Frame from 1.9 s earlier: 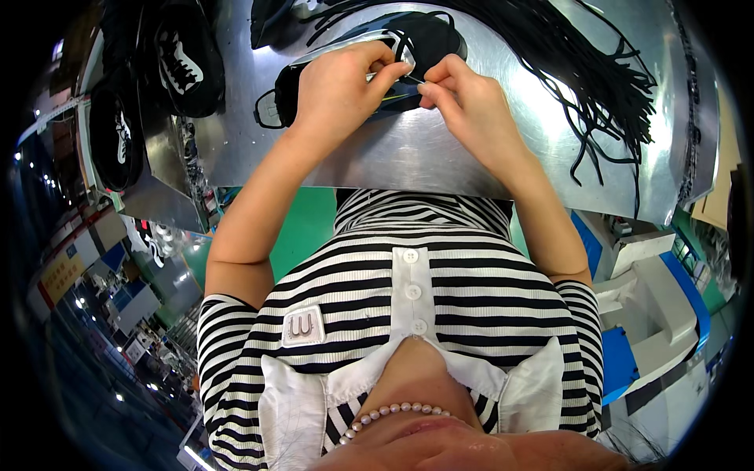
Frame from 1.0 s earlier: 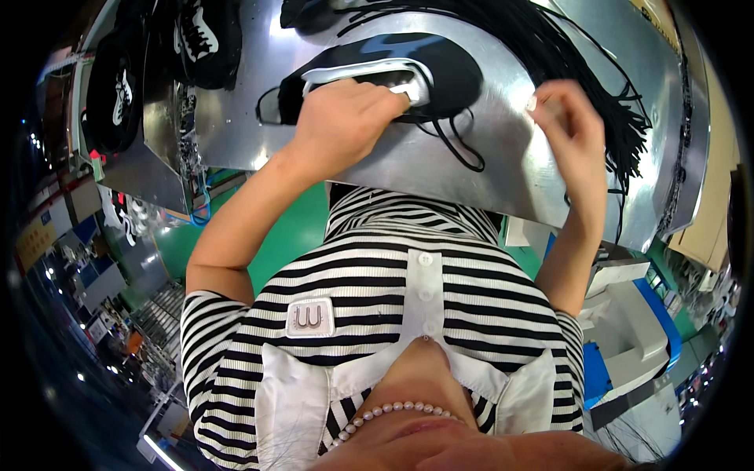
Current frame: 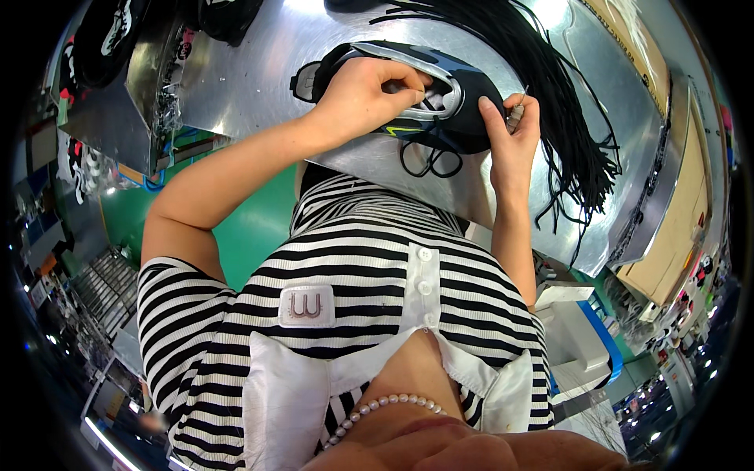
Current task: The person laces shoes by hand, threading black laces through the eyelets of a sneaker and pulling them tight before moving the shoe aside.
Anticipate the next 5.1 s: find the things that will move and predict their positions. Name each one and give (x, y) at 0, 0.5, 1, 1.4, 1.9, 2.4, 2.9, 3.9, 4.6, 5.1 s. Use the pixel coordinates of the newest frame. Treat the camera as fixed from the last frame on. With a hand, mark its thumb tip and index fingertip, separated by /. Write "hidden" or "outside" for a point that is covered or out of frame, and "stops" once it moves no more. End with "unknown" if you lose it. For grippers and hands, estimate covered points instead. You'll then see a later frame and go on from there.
black and blue sneaker upper: (406, 98) (418, 84) (418, 80) (431, 92) (412, 100) (417, 101) (415, 97) (413, 89) (428, 83) (428, 77)
black shoelace: (429, 159) (415, 89) (446, 102) (464, 127) (442, 127) (445, 131) (447, 137) (443, 101) (445, 93) (448, 86)
small lacing awl: (516, 114) (518, 123) (517, 115) (496, 112) (475, 104) (463, 107) (448, 102) (502, 67) (451, 128) (443, 118)
left hand: (416, 96)/(417, 93) (321, 32)/(319, 29) (409, 173)/(412, 166) (457, 94)/(463, 86) (438, 87)/(423, 101) (428, 95)/(422, 92) (428, 100)/(420, 119) (376, 93)/(376, 81) (423, 107)/(418, 86) (428, 124)/(437, 106)
right hand: (480, 101)/(503, 105) (490, 106)/(505, 113) (495, 104)/(512, 111) (462, 102)/(461, 93) (444, 99)/(461, 80) (458, 111)/(464, 106) (454, 105)/(460, 97) (492, 67)/(500, 58) (445, 133)/(451, 121) (442, 118)/(450, 109)

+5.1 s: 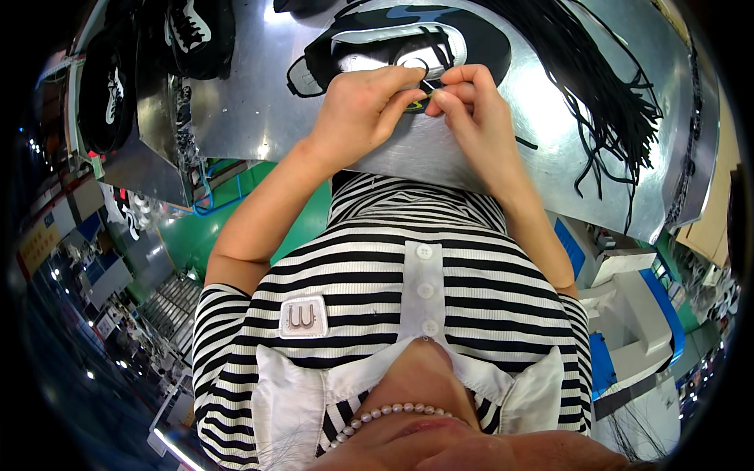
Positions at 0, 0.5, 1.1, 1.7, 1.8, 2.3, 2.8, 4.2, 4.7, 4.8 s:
black and blue sneaker upper: (404, 53) (409, 73) (416, 93) (407, 95) (410, 93) (402, 86) (417, 77) (408, 36) (413, 37) (410, 56)
black shoelace: (430, 57) (437, 102) (449, 101) (433, 100) (438, 100) (428, 102) (428, 95) (430, 65) (443, 78) (443, 61)
small lacing awl: (438, 92) (431, 70) (487, 47) (461, 65) (454, 60) (445, 81) (426, 65) hidden (453, 152) (476, 108)
left hand: (421, 102)/(424, 81) (412, 114)/(414, 105) (418, 135)/(423, 99) (396, 68)/(405, 52) (413, 79)/(407, 51) (416, 87)/(407, 51) (412, 79)/(426, 44) (422, 56)/(413, 40) (423, 63)/(419, 44) (423, 72)/(414, 58)
right hand: (436, 92)/(444, 80) (427, 84)/(428, 77) (456, 52)/(451, 38) (432, 72)/(428, 67) (427, 71)/(424, 67) (447, 89)/(451, 80) (427, 73)/(435, 42) (440, 157)/(447, 150) (429, 160)/(433, 151) (446, 114)/(446, 109)

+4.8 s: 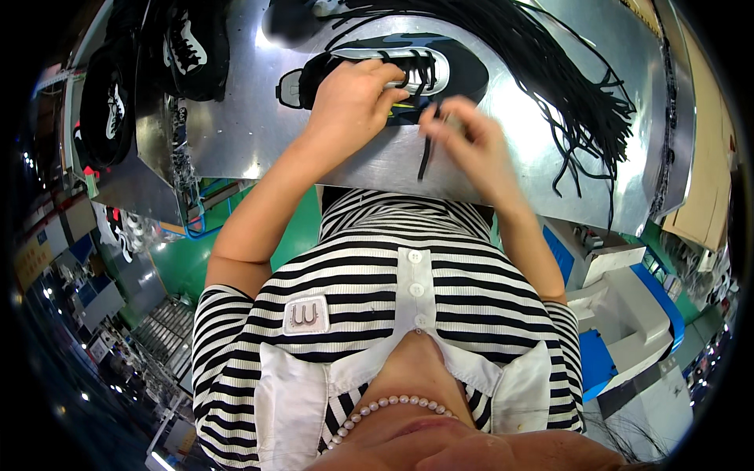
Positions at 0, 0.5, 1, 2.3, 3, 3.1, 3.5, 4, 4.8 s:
black and blue sneaker upper: (391, 78) (386, 79) (394, 77) (390, 93) (381, 99) (380, 89) (378, 92) (380, 94) (392, 102)
black shoelace: (421, 80) (425, 65) (427, 67) (420, 116) (405, 94) (407, 91) (406, 97) (405, 106) (418, 116)
small lacing awl: (452, 121) (466, 55) (446, 110) (446, 71) (451, 71) (438, 58) (432, 65) (425, 89) (429, 93)
left hand: (403, 91)/(395, 79) (414, 102)/(399, 84) (413, 101)/(395, 88) (405, 118)/(406, 109) (389, 84)/(371, 48) (393, 81)/(385, 53) (397, 90)/(390, 64) (393, 94)/(389, 67) (399, 105)/(394, 74)
right hand: (425, 129)/(425, 125) (438, 49)/(443, 37) (441, 114)/(451, 113) (419, 78)/(423, 64) (419, 84)/(414, 84) (407, 68)/(402, 66) (412, 71)/(412, 59) (422, 94)/(430, 86) (436, 98)/(439, 90)

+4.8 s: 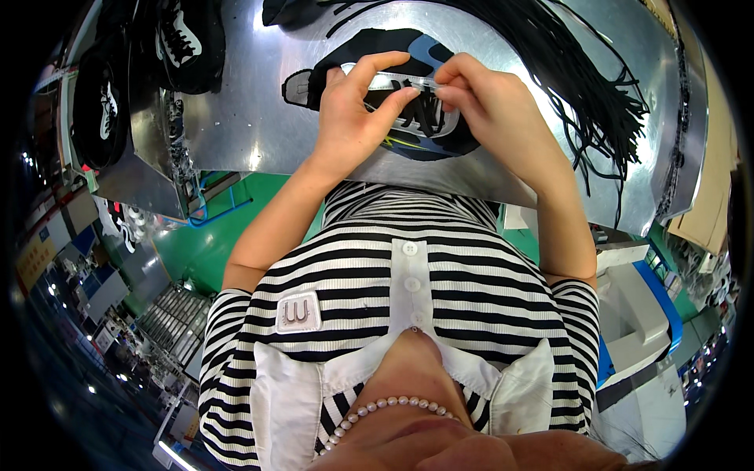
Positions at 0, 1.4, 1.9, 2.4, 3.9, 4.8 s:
black and blue sneaker upper: (398, 94) (402, 99) (399, 96) (402, 97) (416, 83) (429, 72)
black shoelace: (424, 111) (424, 111) (426, 118) (426, 117) (432, 80) (444, 55)
small lacing awl: (438, 86) (458, 86) (443, 93) (434, 86) (473, 119) (463, 80)
left hand: (406, 97)/(400, 64) (423, 97)/(408, 67) (417, 100)/(407, 67) (411, 99)/(417, 68) (406, 45)/(419, 42) (404, 25)/(416, 28)
right hand: (445, 92)/(449, 83) (461, 91)/(466, 84) (444, 99)/(451, 90) (439, 92)/(446, 73) (436, 106)/(435, 97) (449, 66)/(441, 51)

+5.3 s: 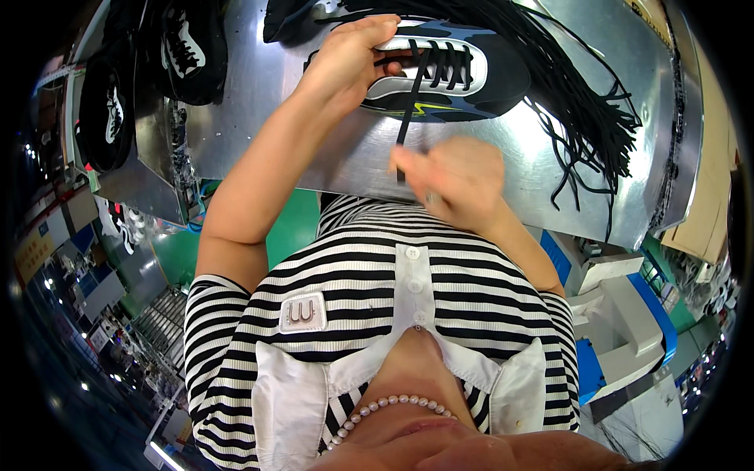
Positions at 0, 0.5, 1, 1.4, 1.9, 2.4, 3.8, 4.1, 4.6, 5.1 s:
black and blue sneaker upper: (424, 68) (426, 73) (425, 71) (424, 71) (425, 76) (417, 95) (402, 109) (383, 122) stops
black shoelace: (418, 82) (434, 83) (440, 66) (443, 68) (443, 73) (443, 93) (398, 115) (387, 133) (393, 134) (399, 121)
small lacing awl: (434, 198) (458, 124) (473, 96) (450, 109) (441, 111) (496, 62) (495, 72) (492, 110) (489, 112) (444, 106)
left hand: (396, 19)/(402, 19) (407, 107)/(409, 84) (423, 110)/(416, 80) (420, 98)/(411, 74) (427, 126)/(436, 98) (410, 129)/(385, 120) (352, 104)/(374, 91) (355, 109)/(341, 103) (373, 104)/(364, 109) (396, 81)/(371, 89)
right hand: (405, 160)/(394, 142) (435, 123)/(437, 119) (436, 81)/(442, 87) (445, 115)/(453, 113) (434, 109)/(440, 111) (481, 61)/(483, 54) (455, 79)/(479, 75) (447, 110)/(481, 105) (450, 104)/(475, 104) (413, 104)/(420, 101)

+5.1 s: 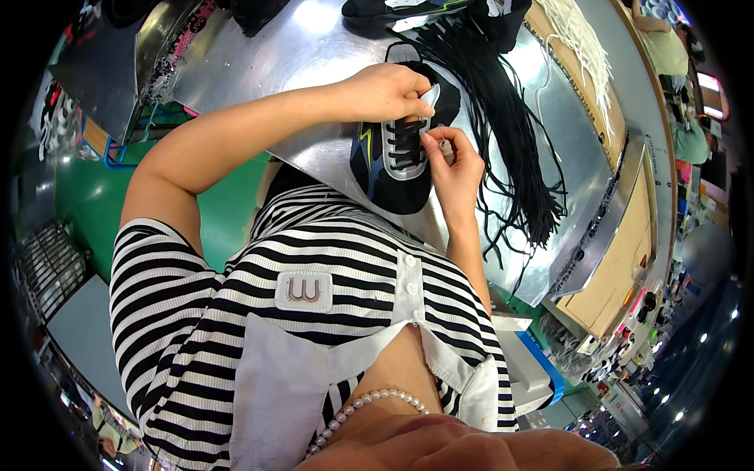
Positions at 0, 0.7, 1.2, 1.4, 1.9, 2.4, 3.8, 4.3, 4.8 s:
black and blue sneaker upper: (403, 135) (395, 136) (402, 135) (413, 136) (407, 133) (429, 124) outside outside outside
small lacing awl: (447, 148) (435, 152) (396, 159) (404, 158) (432, 153) (477, 142) (502, 74) (582, 228) (568, 209)
black and blue sneaker upper: (406, 9) (406, 9) (406, 9) (406, 9) (406, 9) (406, 9) (406, 9) outside (357, 103)
left hand: (429, 114)/(403, 108) (400, 112)/(410, 96) (408, 124)/(414, 106) (416, 121)/(429, 98) (384, 119)/(390, 115) (370, 91)/(397, 94) outside outside (288, 99)/(309, 88)
right hand: (424, 136)/(429, 136) (412, 138)/(417, 135) (392, 160)/(394, 148) (398, 157)/(402, 149) (407, 149)/(413, 150) (465, 131)/(471, 140) (493, 63)/(498, 58) (578, 214)/(578, 215) (559, 201)/(564, 199)

